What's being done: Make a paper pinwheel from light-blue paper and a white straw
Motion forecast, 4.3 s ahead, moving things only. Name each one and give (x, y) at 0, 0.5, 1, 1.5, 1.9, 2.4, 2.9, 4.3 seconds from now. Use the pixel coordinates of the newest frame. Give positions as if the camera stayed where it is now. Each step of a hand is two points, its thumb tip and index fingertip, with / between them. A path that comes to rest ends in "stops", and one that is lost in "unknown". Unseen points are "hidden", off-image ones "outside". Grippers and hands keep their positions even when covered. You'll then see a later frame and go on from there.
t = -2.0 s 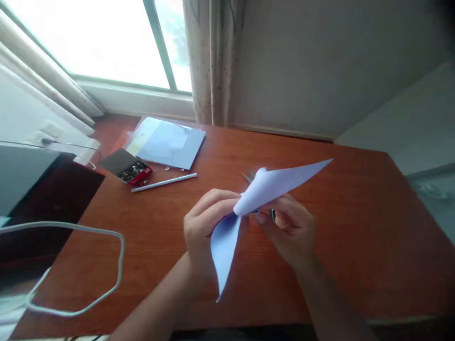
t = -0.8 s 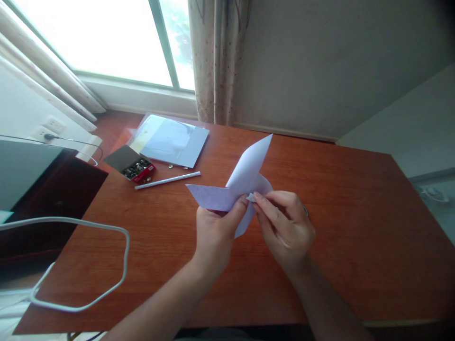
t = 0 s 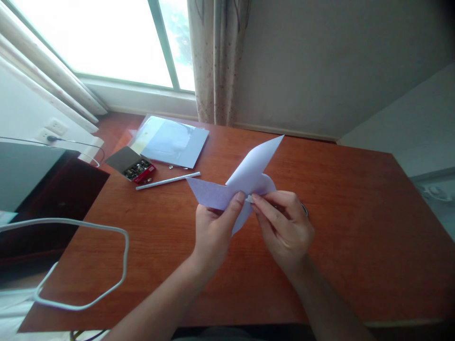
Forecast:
light-blue pinwheel paper: (239, 189) (241, 190) (241, 191) (242, 190) (242, 190) (242, 190) (243, 190) (249, 189)
white paper straw: (250, 199) (253, 197) (253, 198) (255, 197) (256, 197) (256, 198) (257, 197) (285, 224)
left hand: (244, 195)/(243, 198) (254, 200)/(245, 193) (252, 199)/(244, 197) (252, 200)/(247, 195) (250, 200)/(245, 196) (251, 200)/(246, 197) (252, 200)/(248, 197) (248, 200)/(245, 211)
right hand: (259, 205)/(248, 198) (259, 205)/(250, 197) (260, 205)/(252, 197) (261, 204)/(253, 197) (261, 204)/(254, 195) (261, 206)/(255, 195) (261, 204)/(254, 195) (263, 204)/(259, 204)

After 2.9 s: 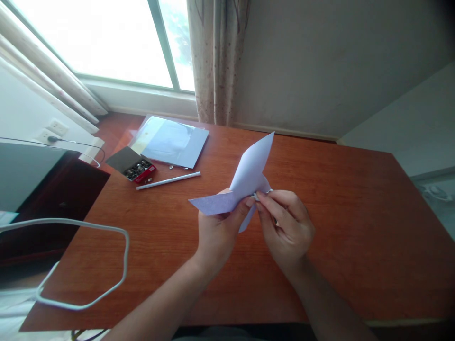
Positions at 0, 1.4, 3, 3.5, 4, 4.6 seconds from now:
light-blue pinwheel paper: (243, 190) (250, 189) (286, 196) (270, 209) (258, 205) (253, 201)
white paper straw: (257, 197) (284, 223) (275, 241) (286, 204) (284, 215) (287, 214)
left hand: (251, 200)/(248, 197) (248, 200)/(245, 211) (255, 216)/(263, 213) (258, 211)/(262, 206) (258, 211)/(259, 206) (259, 205)/(251, 199)
right hand: (260, 204)/(254, 195) (262, 204)/(259, 204) (297, 191)/(272, 203) (260, 201)/(260, 202) (259, 203)/(261, 204) (261, 198)/(261, 196)

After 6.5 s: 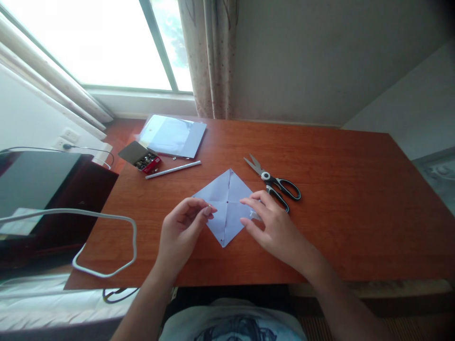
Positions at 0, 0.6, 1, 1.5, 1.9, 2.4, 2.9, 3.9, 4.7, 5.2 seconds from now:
white paper straw: (253, 214) (270, 223) (267, 219) (259, 219) (255, 216) (254, 217) (255, 218) (253, 236) (261, 226) (260, 225)
left hand: (214, 209)/(210, 209) (254, 234)/(255, 236) (251, 237)/(255, 240) (243, 234)/(251, 237) (240, 230)/(249, 233) (240, 232)/(248, 234) (240, 232)/(248, 235) (237, 211)/(240, 209) (255, 239)/(261, 245) (255, 237)/(259, 239)
right hand: (245, 220)/(239, 207) (262, 220)/(262, 224) (268, 214)/(272, 206) (275, 211)/(279, 211) (271, 214)/(278, 221) (272, 208)/(273, 209) (272, 208)/(275, 211) (279, 218)/(276, 220) (290, 206)/(284, 208) (283, 208)/(278, 212)

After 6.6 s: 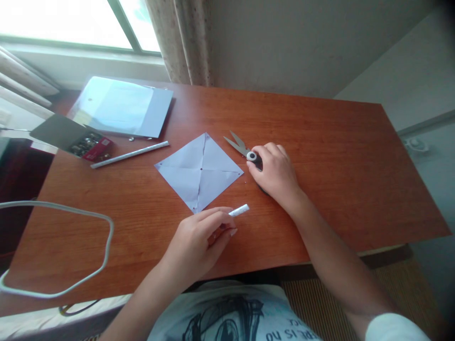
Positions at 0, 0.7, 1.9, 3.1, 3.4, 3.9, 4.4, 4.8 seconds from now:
white paper straw: (235, 212) (237, 216) (218, 216) stops
black-handled scissors: (252, 156) (291, 205) (282, 206) (287, 208) (286, 207) (282, 208) (282, 208) (287, 208)
left hand: (229, 228)/(234, 233) (229, 228)/(236, 231) (243, 217)/(245, 221) (242, 215)/(245, 220) (240, 216)/(243, 221) stops
right hand: (250, 162)/(251, 155) (294, 207)/(283, 202) (284, 209)/(274, 204) (287, 208)/(276, 206) (287, 209)/(277, 207) (283, 210)/(273, 208) (282, 210)/(273, 208) (286, 209)/(276, 206)

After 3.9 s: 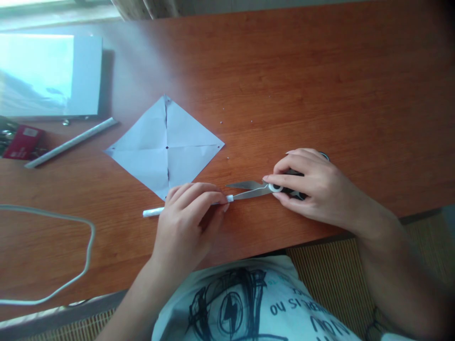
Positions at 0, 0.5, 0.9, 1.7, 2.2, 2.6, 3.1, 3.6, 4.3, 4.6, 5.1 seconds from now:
white paper straw: (190, 206) (189, 206) (189, 206) (219, 206) (218, 208) (217, 214) (217, 215) (215, 217) (213, 218) (212, 221) (209, 222)
black-handled scissors: (276, 187) (275, 187) (281, 187) (287, 187) (291, 189) (294, 191) (294, 192) (294, 193) (291, 194) stops
small metal thumbtack: hidden hidden hidden hidden hidden (204, 243) (203, 243) (189, 252) (187, 256) hidden hidden
left hand: (222, 203)/(227, 208) (223, 204)/(228, 210) (220, 205)/(227, 208) (218, 212)/(217, 219) (217, 213)/(215, 222) (213, 220)/(211, 224) (216, 220)/(212, 226) (214, 221)/(208, 226) (210, 222)/(201, 225) (208, 222)/(203, 223) (206, 219)/(201, 220)
right hand: (279, 187)/(266, 186) (278, 187)/(266, 186) (282, 186)/(269, 184) (290, 186)/(272, 187) (291, 187)/(278, 187) (293, 189)/(279, 190) (293, 191)/(277, 193) (292, 189)/(276, 195) (288, 189)/(276, 193) stops

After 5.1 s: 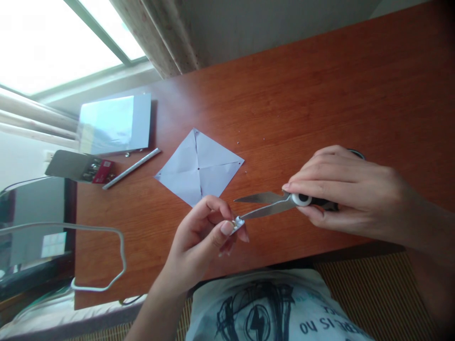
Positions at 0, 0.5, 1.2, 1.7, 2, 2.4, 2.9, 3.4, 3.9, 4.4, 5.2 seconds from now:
white paper straw: (237, 224) (238, 225) (245, 226) (244, 229) (243, 229) (242, 229) (232, 229) (234, 243) (235, 243) (237, 241) (238, 247)
black-handled scissors: (301, 199) (301, 200) (303, 202) (305, 203) (304, 202) (304, 202) (305, 190) (278, 165) (280, 161) stops
left hand: (234, 222)/(230, 223) (234, 223)/(232, 229) (240, 229)/(242, 237) (239, 232)/(239, 239) (240, 233)/(237, 240) (238, 230)/(236, 239) (227, 233)/(227, 226) (231, 252)/(232, 266) (238, 261)/(243, 260) (241, 258)/(245, 258) (246, 262)/(239, 268)

